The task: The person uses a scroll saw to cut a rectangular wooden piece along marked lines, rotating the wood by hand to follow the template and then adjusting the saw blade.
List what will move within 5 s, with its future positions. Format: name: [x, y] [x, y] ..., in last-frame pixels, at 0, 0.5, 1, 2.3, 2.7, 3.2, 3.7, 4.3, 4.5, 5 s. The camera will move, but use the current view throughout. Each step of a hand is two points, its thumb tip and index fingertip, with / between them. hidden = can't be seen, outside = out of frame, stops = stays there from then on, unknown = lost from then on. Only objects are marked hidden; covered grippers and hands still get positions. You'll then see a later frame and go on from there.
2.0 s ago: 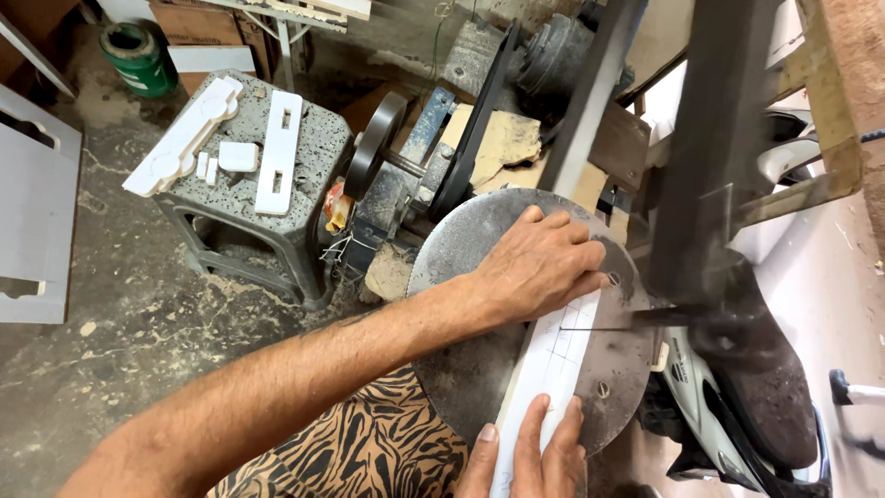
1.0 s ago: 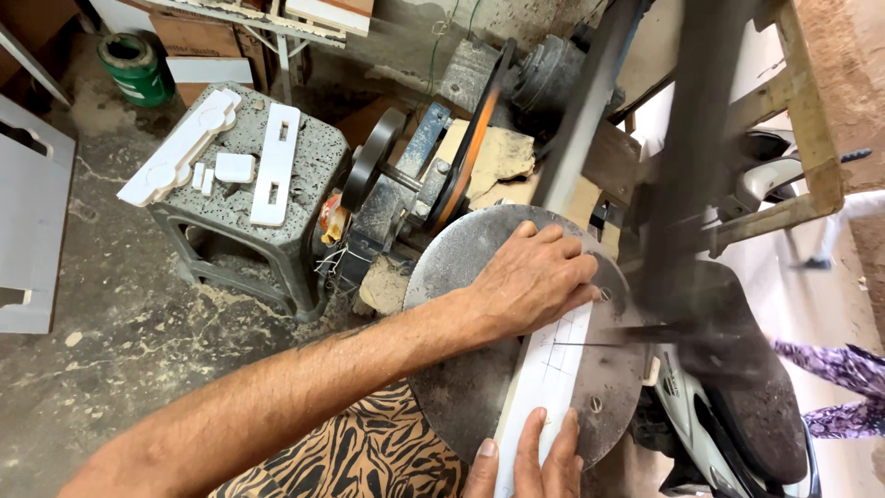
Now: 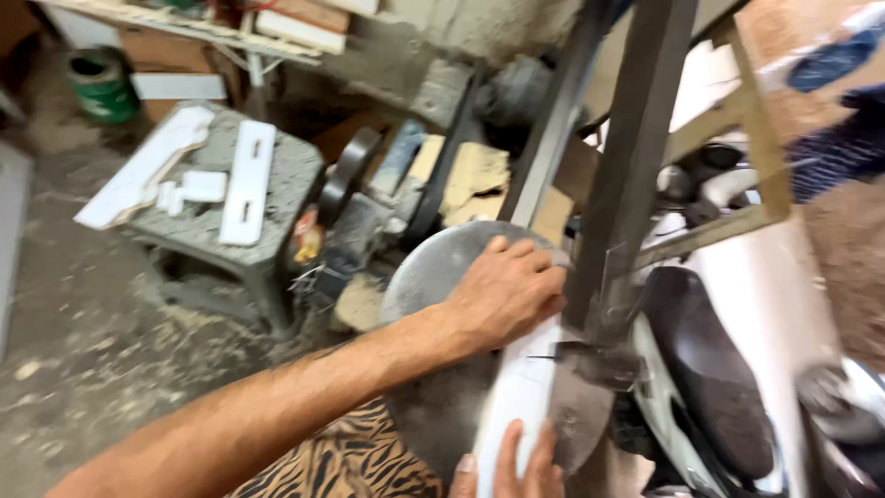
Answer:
white rectangular wooden piece with pencil lines and a slot: [519, 404] [505, 391] [519, 403] [517, 403] [521, 400] [519, 396] [521, 396] [517, 390] [519, 391] [595, 373]
left hand: [557, 304]/[546, 291] [556, 303]/[542, 291] [562, 307]/[545, 296] [562, 302]/[547, 288] [565, 301]/[551, 287] [562, 297]/[552, 282] [565, 297]/[549, 283] [557, 308]/[540, 295] [549, 316]/[547, 304] [516, 349]/[506, 329]
right hand: [470, 460]/[516, 425] [458, 446]/[503, 411] [471, 458]/[516, 425] [471, 455]/[516, 423] [475, 454]/[518, 420] [475, 449]/[518, 418] [475, 445]/[518, 415] [474, 452]/[516, 419] [487, 462]/[524, 422] [583, 382]/[593, 356]

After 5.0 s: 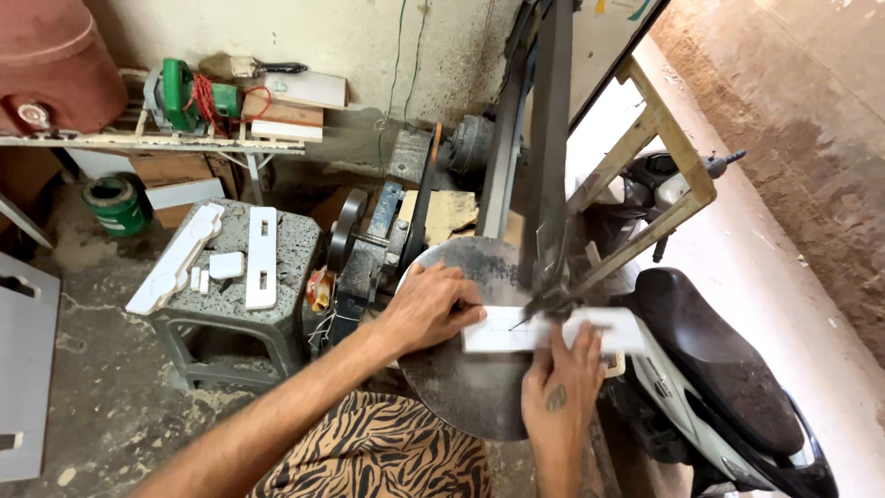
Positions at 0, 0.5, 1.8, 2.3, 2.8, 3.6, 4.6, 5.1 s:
white rectangular wooden piece with pencil lines and a slot: [550, 331] [503, 300] [500, 284] [498, 281] stops
left hand: [482, 321]/[473, 309] [483, 394]/[520, 284] [491, 381]/[505, 277] [491, 380]/[504, 277] [491, 376]/[503, 275] [488, 371]/[502, 268] [491, 365]/[503, 267] [465, 352]/[517, 286]
right hand: [544, 341]/[551, 323] [528, 314]/[527, 301] [520, 338]/[528, 319] [519, 340]/[526, 318] [518, 343]/[525, 325] [516, 336]/[524, 317] stops

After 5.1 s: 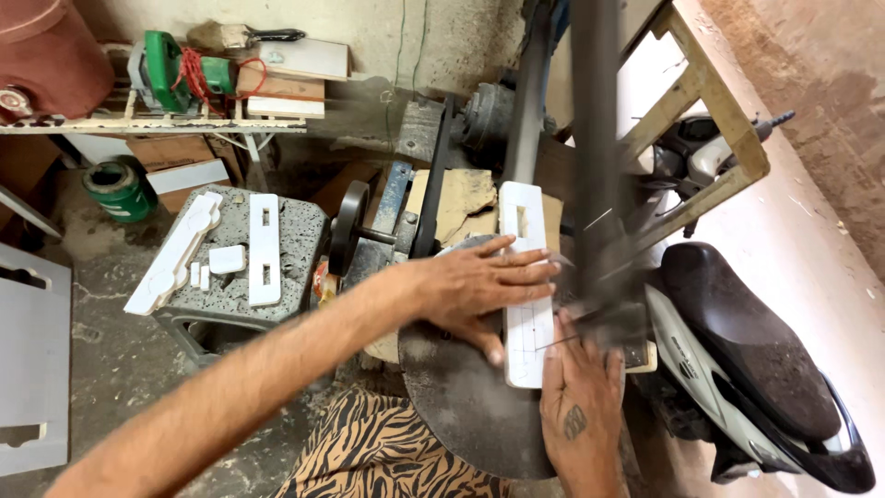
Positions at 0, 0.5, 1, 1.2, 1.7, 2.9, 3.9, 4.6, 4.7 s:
white rectangular wooden piece with pencil lines and a slot: [527, 282] [531, 282] [516, 283] [502, 285] [466, 306] [438, 326] stops
left hand: [494, 371]/[552, 292] [513, 359]/[560, 305] [513, 357]/[552, 298] [511, 355]/[541, 294] [500, 361]/[513, 299] [491, 366]/[483, 302] [481, 366]/[474, 295] [481, 363]/[474, 298] [481, 367]/[474, 302]
right hand: [553, 351]/[561, 323] [561, 355]/[573, 323] [561, 350]/[571, 322] [559, 347]/[571, 320] [565, 335]/[565, 305] [556, 328]/[558, 303] [554, 322]/[559, 291] [555, 332]/[564, 309] [554, 342]/[564, 316]

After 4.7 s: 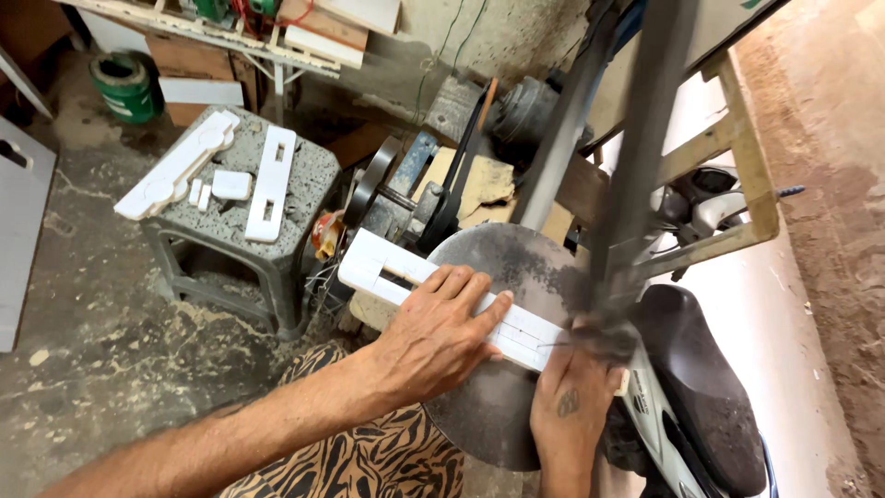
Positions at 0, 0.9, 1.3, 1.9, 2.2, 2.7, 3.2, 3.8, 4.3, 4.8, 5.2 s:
white rectangular wooden piece with pencil lines and a slot: [451, 302] [445, 328] [440, 354] [438, 370] [444, 389] [462, 408] [499, 429] [505, 429] [512, 427] [510, 419] [514, 414]
left hand: [497, 355]/[505, 291] [484, 367]/[536, 315] [494, 377]/[535, 321] [482, 397]/[542, 327] [492, 405]/[546, 321] [484, 425]/[546, 317] [522, 450]/[532, 317] [528, 440]/[529, 316] [502, 433]/[535, 319] [503, 425]/[535, 313] [502, 424]/[534, 312]
right hand: [560, 347]/[573, 324] [566, 337]/[574, 310] [562, 332]/[559, 302] [559, 344]/[565, 313] [561, 336]/[561, 300] [565, 329]/[564, 296] [565, 332]/[575, 290] [447, 465]/[530, 431] [465, 479]/[530, 444] stops

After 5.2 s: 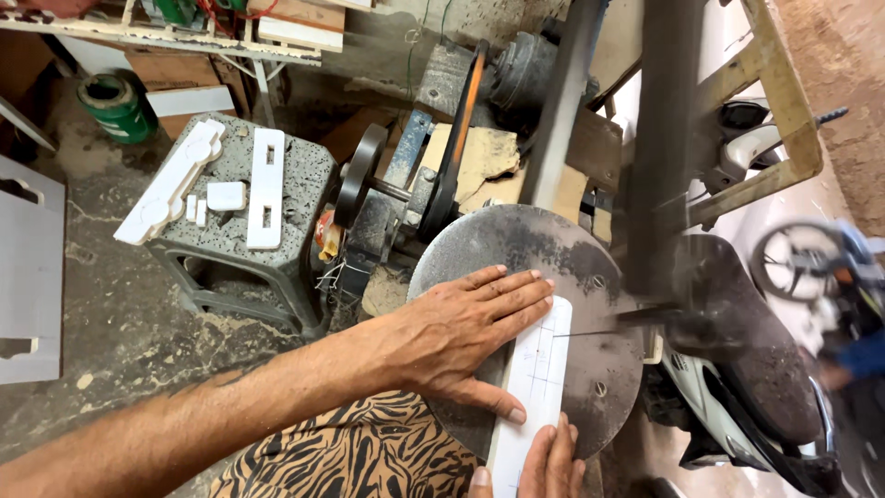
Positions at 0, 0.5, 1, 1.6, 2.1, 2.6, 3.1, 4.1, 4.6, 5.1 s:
white rectangular wooden piece with pencil lines and a slot: [530, 407] [530, 406] [533, 408] [532, 404] [532, 396] [533, 393] [533, 389] [527, 390] [528, 390] [528, 383]
left hand: [514, 427]/[540, 299] [513, 426]/[538, 298] [512, 425]/[540, 297] [510, 420]/[538, 293] [516, 414]/[539, 291] [518, 411]/[544, 289] [519, 407]/[543, 288] [510, 399]/[542, 279] stops
right hand: [486, 472]/[553, 434] [492, 473]/[556, 433] [491, 471]/[556, 429] [490, 469]/[555, 426] [494, 462]/[554, 419] [490, 455]/[550, 415] [493, 453]/[551, 413] [490, 447]/[553, 404] [493, 442]/[554, 400] [493, 438]/[554, 396]

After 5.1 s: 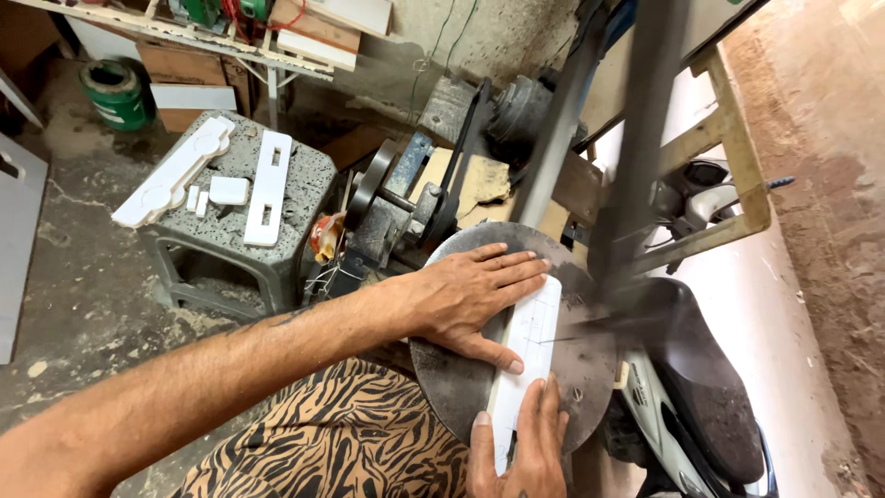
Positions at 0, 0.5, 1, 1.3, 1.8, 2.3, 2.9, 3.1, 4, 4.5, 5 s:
white rectangular wooden piece with pencil lines and a slot: [521, 372] [523, 379] [528, 379] [533, 380] [558, 385] [571, 369] [575, 366] [578, 370] [578, 360] [572, 365] [575, 375]
left hand: [510, 377]/[536, 275] [491, 367]/[556, 299] [500, 361]/[550, 305] [500, 354]/[547, 308] [496, 353]/[534, 317] [499, 366]/[522, 326] [501, 362]/[523, 327] [498, 359]/[522, 325] [504, 354]/[526, 318] [499, 360]/[521, 326] [493, 363]/[515, 331]
right hand: [484, 424]/[542, 388] [490, 432]/[545, 389] [502, 406]/[552, 378] [515, 404]/[558, 379] [554, 405]/[573, 363] [569, 362]/[572, 331] [570, 363]/[573, 330] [570, 362]/[572, 332] [570, 351]/[572, 320] [566, 356]/[565, 330] [615, 365]/[620, 336]

